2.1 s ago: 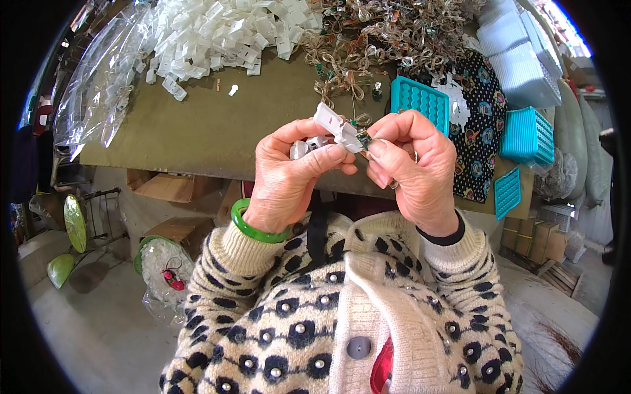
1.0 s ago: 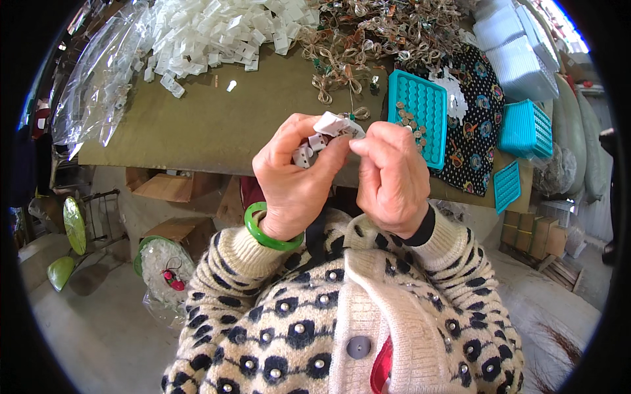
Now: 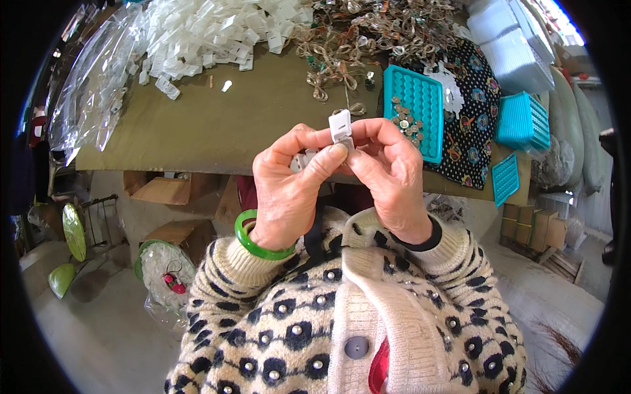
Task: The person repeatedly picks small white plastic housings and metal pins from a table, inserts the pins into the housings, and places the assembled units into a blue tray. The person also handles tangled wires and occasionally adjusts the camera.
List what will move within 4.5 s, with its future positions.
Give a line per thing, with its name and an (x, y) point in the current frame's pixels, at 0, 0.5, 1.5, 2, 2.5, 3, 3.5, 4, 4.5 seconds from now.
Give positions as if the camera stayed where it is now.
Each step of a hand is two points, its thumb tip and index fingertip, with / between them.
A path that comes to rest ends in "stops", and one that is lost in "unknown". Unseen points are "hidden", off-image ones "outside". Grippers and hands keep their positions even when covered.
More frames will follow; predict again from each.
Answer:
white hinged plastic housing: (341, 131) (356, 154) (376, 125) (383, 127) (387, 134) (378, 127) (376, 121) (383, 133) (385, 138)
bunch of small white plastic housings: (304, 159) (324, 170) (342, 141) (343, 147) (347, 155) (336, 147) (333, 144) (335, 152) (340, 160)
small circuit board with coiled wire: (350, 151) (357, 169) (377, 138) (378, 141) (380, 148) (381, 140) (377, 135) (377, 146) (379, 151)
left hand: (338, 150)/(338, 137) (351, 167)/(354, 151) (371, 144)/(370, 122) (379, 150)/(376, 128) (382, 158)/(379, 140) (370, 139)/(374, 125) (365, 137)/(368, 120) (367, 147)/(369, 134) (373, 156)/(367, 143)
right hand: (349, 149)/(348, 137) (395, 107)/(403, 103) (412, 117)/(412, 113) (393, 146)/(393, 134) (394, 156)/(398, 146) (404, 117)/(402, 107) (397, 130)/(403, 122) (389, 148)/(393, 139) (389, 145)/(383, 114)

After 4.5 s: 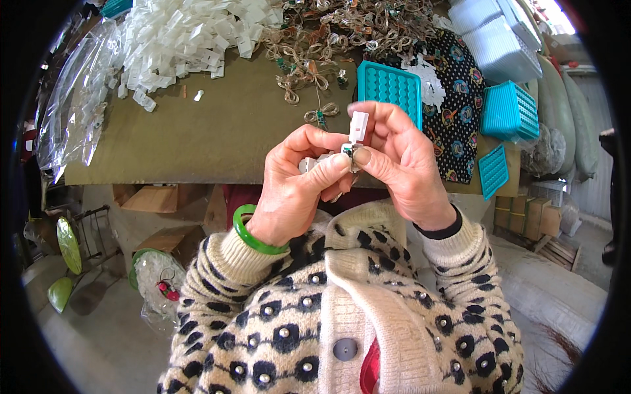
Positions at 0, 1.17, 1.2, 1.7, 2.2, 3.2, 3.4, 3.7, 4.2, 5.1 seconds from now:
white hinged plastic housing: (356, 138) (353, 160) (353, 161) (326, 143) (343, 147) (343, 157) (343, 158) (340, 160) (338, 162) hidden
bunch of small white plastic housings: (311, 164) hidden hidden (300, 151) (309, 155) (304, 161) (304, 161) (301, 161) (300, 163) hidden
small circuit board with coiled wire: (350, 153) (335, 199) (335, 200) (332, 167) (338, 173) hidden hidden hidden hidden hidden
left hand: (344, 158)/(338, 144) (337, 159)/(337, 153) (336, 161)/(336, 155) (316, 149)/(315, 126) (327, 149)/(336, 128) (326, 156)/(339, 136) (327, 156)/(339, 138) (325, 156)/(336, 141) (325, 157)/(336, 145) (72, 79)/(71, 66)
right hand: (359, 146)/(354, 113) (330, 167)/(340, 141) (330, 168)/(341, 142) (444, 110)/(445, 104) (441, 109)/(443, 107) (363, 152)/(363, 147) (358, 151)/(359, 146) (355, 154)/(357, 153) (358, 159)/(355, 155) (365, 163)/(365, 160)

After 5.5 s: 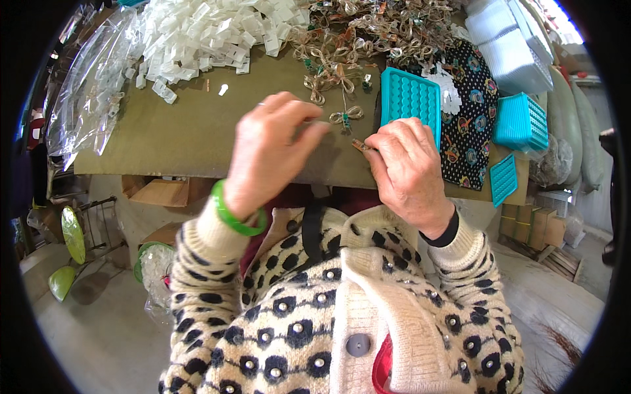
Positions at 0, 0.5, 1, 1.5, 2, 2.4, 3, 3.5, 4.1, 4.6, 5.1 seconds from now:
small circuit board with coiled wire: (346, 117) (334, 110) (312, 104) (328, 117) (344, 132) (342, 131) (344, 148) (344, 141) (343, 162) (328, 162) (327, 153)
small orange board with metal clip: (360, 146) hidden hidden hidden (295, 115) stops
left hand: (319, 123)/(313, 110) (318, 117)/(321, 103) (298, 110)/(302, 93) (301, 122)/(302, 109) (341, 158)/(328, 115) (333, 152)/(332, 134) (332, 154)/(337, 139) (321, 144)/(330, 138) (319, 160)/(329, 163) (302, 155)/(315, 166) (199, 104)/(197, 106)
right hand: (370, 154)/(375, 144) (362, 148)/(362, 138) (351, 111)/(336, 93) (348, 117)/(347, 113) (363, 105)/(364, 99) (368, 111)/(372, 107) (371, 122)/(373, 119) (359, 152)/(358, 135) (351, 161)/(353, 159) (365, 177)/(367, 167) (335, 157)/(335, 152)

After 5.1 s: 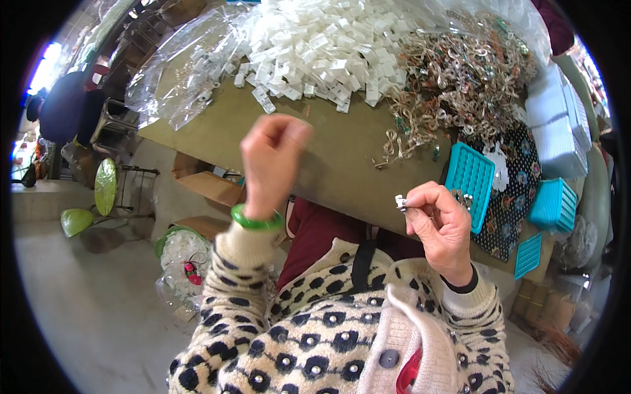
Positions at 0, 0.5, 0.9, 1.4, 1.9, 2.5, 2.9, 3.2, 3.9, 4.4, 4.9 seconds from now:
white hinged plastic housing: (264, 100) (276, 107) (402, 169) (416, 176) (416, 179) (409, 176) (404, 176) (399, 175) (414, 207) (419, 202) (435, 198)
small circuit board with coiled wire: (403, 204) (397, 205) (410, 188) (431, 194) (416, 196) (419, 192) (411, 186) (407, 192) (413, 217) (415, 210) (429, 206)
left hand: (300, 125)/(296, 126) (280, 110)/(271, 108) (390, 184)/(393, 158) (406, 197)/(412, 172) (412, 205)/(408, 180) (409, 189)/(406, 178) (399, 183)/(400, 179) (401, 186)/(400, 167) (408, 222)/(411, 206) (417, 215)/(419, 202) (430, 210)/(433, 197)
right hand: (407, 208)/(409, 204) (402, 211)/(404, 207) (416, 196)/(419, 189) (436, 200)/(439, 196) (424, 203)/(427, 199) (427, 196)/(431, 192) (425, 198)/(430, 195) (416, 202)/(417, 195) (449, 211)/(454, 202) (486, 189)/(488, 187) (477, 207)/(480, 205)

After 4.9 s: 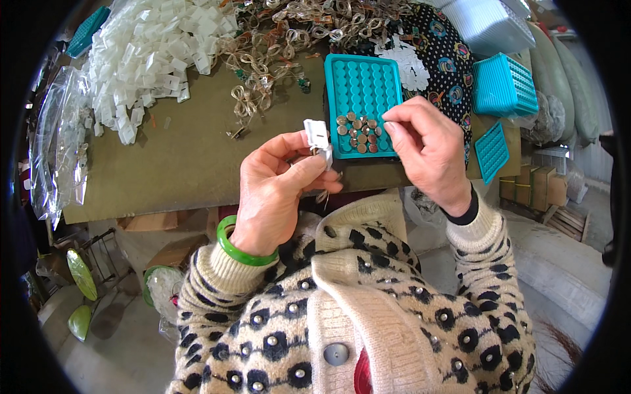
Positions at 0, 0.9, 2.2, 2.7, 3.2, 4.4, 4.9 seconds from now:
white hinged plastic housing: (318, 141) (333, 143) (331, 138) (332, 146) (328, 151) (323, 172) (318, 175)
small circuit board with coiled wire: (318, 153) (332, 159) (335, 154) (328, 164) (323, 169) hidden hidden
left hand: (319, 157)/(321, 138) (333, 173)/(327, 142) (317, 156)/(328, 132) (315, 169)/(321, 147) (316, 176)/(317, 156) (303, 167)/(310, 152) (307, 168)/(312, 165)
right hand: (391, 125)/(393, 121) (354, 168)/(345, 153) (358, 140)/(361, 132) (341, 164)/(343, 158) (330, 162)/(325, 125) (314, 178)/(305, 159) (301, 182)/(305, 157)

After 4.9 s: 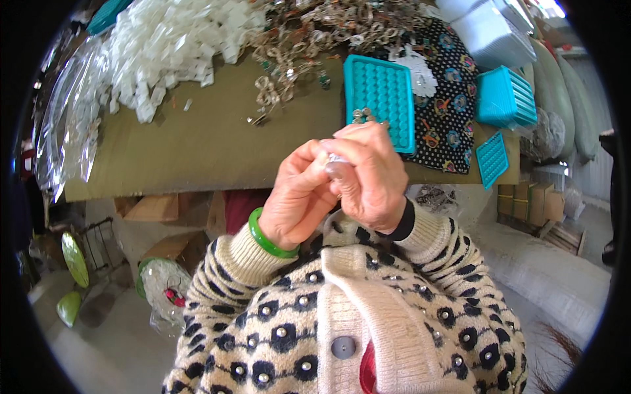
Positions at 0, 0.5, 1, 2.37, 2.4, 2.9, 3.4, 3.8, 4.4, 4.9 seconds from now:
white hinged plastic housing: (336, 162) (327, 147) (326, 148) (340, 158) (340, 158) (338, 161) (332, 162) (323, 164) (283, 170) (263, 149)
small white plastic tab: hidden hidden (436, 105) (351, 153) (352, 153) (348, 158) hidden hidden hidden hidden
left hand: (326, 155)/(330, 154) (308, 147)/(312, 132) (309, 145)/(316, 134) (322, 148)/(337, 142) (321, 148)/(337, 143) (325, 152)/(334, 148) (320, 150)/(332, 148) (308, 151)/(322, 146) (271, 162)/(284, 148) (254, 144)/(263, 130)
right hand: (321, 165)/(327, 142) (433, 108)/(427, 89) (447, 119)/(446, 114) (364, 152)/(358, 146) (363, 152)/(357, 147) (357, 158)/(355, 152) (353, 156)/(351, 154) (341, 159)/(338, 155) (267, 96)/(267, 89) (270, 91)/(273, 83)

